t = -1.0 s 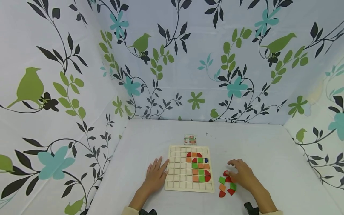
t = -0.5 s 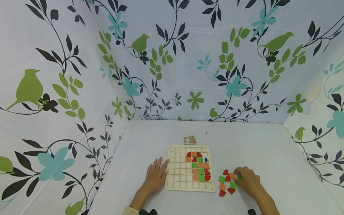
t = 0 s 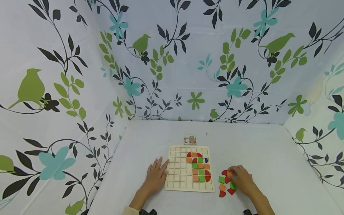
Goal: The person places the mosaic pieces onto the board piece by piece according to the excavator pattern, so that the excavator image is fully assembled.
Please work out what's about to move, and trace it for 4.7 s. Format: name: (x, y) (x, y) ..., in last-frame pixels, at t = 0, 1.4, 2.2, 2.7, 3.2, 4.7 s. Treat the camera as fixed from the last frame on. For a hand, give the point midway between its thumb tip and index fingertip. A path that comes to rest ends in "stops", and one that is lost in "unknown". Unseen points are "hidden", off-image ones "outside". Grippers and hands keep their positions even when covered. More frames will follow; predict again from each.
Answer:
orange square tile: (230, 174) (192, 160) (188, 165) stops
right hand: (225, 174) (189, 160) (184, 167) (193, 165) (215, 169) (215, 168)

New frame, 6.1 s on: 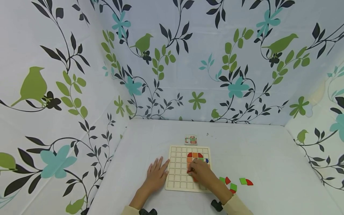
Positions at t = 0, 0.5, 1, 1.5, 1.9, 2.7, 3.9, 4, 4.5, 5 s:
red quarter-circle tile: (249, 182) (249, 182) (249, 182) (250, 182) (251, 183) (253, 184) (250, 190) (248, 190) (234, 177) (199, 172)
right hand: (186, 172) (186, 173) (193, 171) (228, 174) (240, 180) (246, 183) (246, 190) (244, 190) (229, 178) (195, 172)

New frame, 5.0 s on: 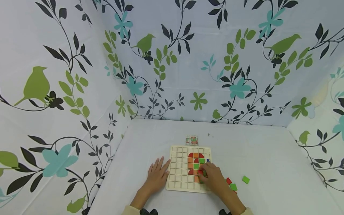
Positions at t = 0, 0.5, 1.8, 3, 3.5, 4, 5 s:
red quarter-circle tile: (200, 172) (189, 178) stops
green square tile: (246, 180) (246, 180) (246, 180) (246, 180) (246, 179) (234, 170) (187, 159)
right hand: (196, 172) (185, 178) (186, 178) (236, 171) (241, 178) (230, 169) (183, 159)

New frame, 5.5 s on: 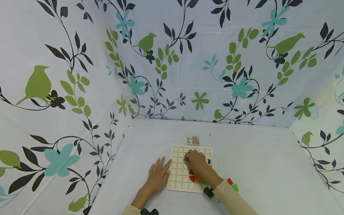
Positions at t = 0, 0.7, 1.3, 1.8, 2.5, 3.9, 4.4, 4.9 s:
green square tile: (235, 188) (235, 187) (234, 187) (233, 183) hidden (220, 167) (203, 157) (181, 159)
right hand: (182, 161) (201, 161) (231, 182) (226, 182) (222, 174) (215, 167) (198, 156) (177, 159)

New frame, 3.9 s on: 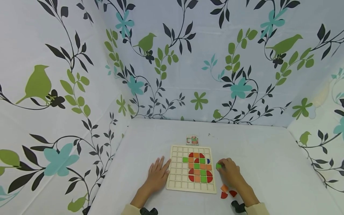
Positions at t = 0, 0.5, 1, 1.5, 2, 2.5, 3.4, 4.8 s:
green square tile: (219, 167) (202, 156) (181, 159) stops
red quarter-circle tile: (228, 175) (228, 175) (228, 175) (228, 175) (228, 175) (223, 161) (223, 161) (198, 151)
right hand: (215, 166) (198, 156) (177, 159) (176, 160) (182, 157) (216, 161) (217, 161) (194, 151)

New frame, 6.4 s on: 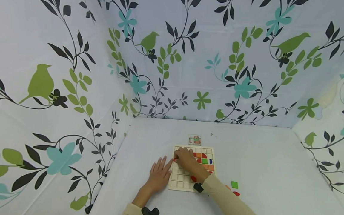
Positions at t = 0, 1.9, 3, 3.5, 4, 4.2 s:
green square tile: (234, 185) (235, 185) (233, 179) (229, 172) (204, 158) (190, 159)
right hand: (172, 160) (232, 179) (228, 178) (225, 172) (199, 158) (186, 159)

